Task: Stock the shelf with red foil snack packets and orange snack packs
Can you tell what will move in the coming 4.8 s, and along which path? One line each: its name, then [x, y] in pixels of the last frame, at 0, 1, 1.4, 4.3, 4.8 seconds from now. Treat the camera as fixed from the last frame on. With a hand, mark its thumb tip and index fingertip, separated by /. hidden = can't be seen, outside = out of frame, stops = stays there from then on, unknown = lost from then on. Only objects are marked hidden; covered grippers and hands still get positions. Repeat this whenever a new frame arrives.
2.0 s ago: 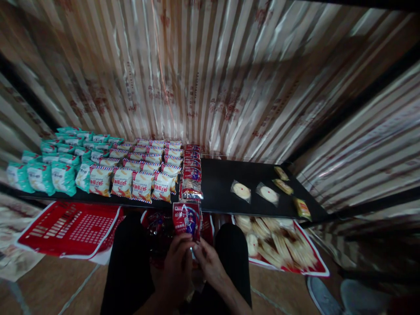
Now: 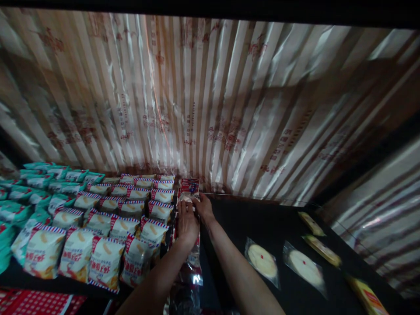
left hand: [190, 217]/[193, 202] [191, 209]/[192, 199] [192, 215]/[193, 203] outside outside
right hand: [193, 197]/[194, 193] [195, 197]/[193, 194] [198, 200]/[197, 196] outside outside

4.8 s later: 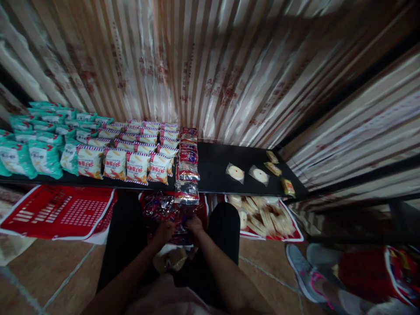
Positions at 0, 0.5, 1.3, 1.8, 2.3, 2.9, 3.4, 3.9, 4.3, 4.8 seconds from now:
red foil snack packet: [180, 227] [177, 230] [196, 196] [205, 168] [193, 149] [190, 147] [190, 144] [190, 141] stops
right hand: [182, 217]/[185, 216] [191, 227]/[190, 223] [207, 207]/[203, 207] [214, 170]/[213, 172] [199, 148]/[199, 151] [198, 149]/[198, 148] [196, 148]/[199, 144] [186, 145]/[188, 140] stops

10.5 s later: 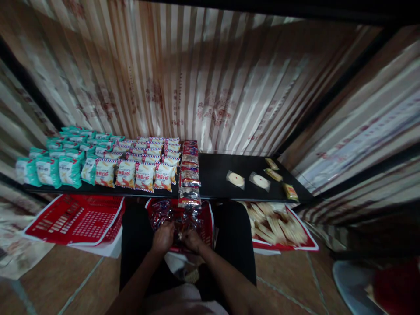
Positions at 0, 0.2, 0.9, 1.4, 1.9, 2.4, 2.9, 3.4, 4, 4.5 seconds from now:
red foil snack packet: [179, 234] [179, 235] [176, 218] [188, 192] [198, 184] [199, 173] [192, 166] [193, 165] [190, 164] [189, 164]
left hand: [172, 228]/[175, 230] [172, 228]/[175, 230] [165, 208]/[160, 199] [187, 198]/[185, 198] [196, 186]/[194, 187] [192, 177]/[189, 169] [188, 176]/[189, 170] [186, 176]/[188, 170] stops

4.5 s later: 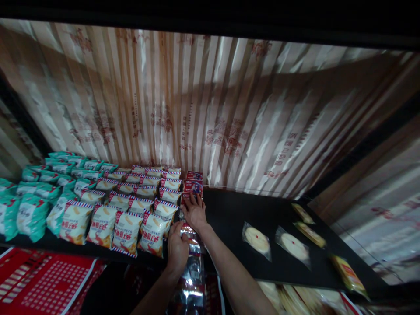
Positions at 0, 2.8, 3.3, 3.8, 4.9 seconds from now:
red foil snack packet: hidden hidden hidden outside [189, 302]
left hand: [182, 234]/[184, 223] [158, 277]/[154, 272] unknown

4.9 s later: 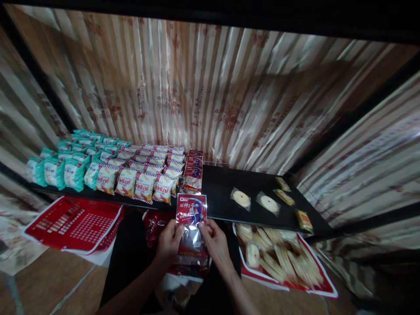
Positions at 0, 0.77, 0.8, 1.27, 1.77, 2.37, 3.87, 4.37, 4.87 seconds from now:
red foil snack packet: [191, 221] [202, 191] [201, 191] [193, 195] [192, 197] [191, 196] [195, 189] stops
left hand: [184, 227]/[183, 228] [195, 207]/[192, 204] [194, 205]/[191, 202] [186, 206]/[183, 206] [186, 207]/[181, 209] [183, 209]/[181, 209] [197, 177]/[191, 172] [199, 181]/[195, 173] [206, 168]/[203, 161]
right hand: [200, 223]/[199, 226] [208, 193]/[209, 196] [208, 192]/[209, 194] [200, 196]/[206, 190] [198, 200]/[200, 193] [189, 190]/[189, 185] [186, 193]/[189, 181] [187, 192]/[190, 183] [185, 192]/[187, 184]

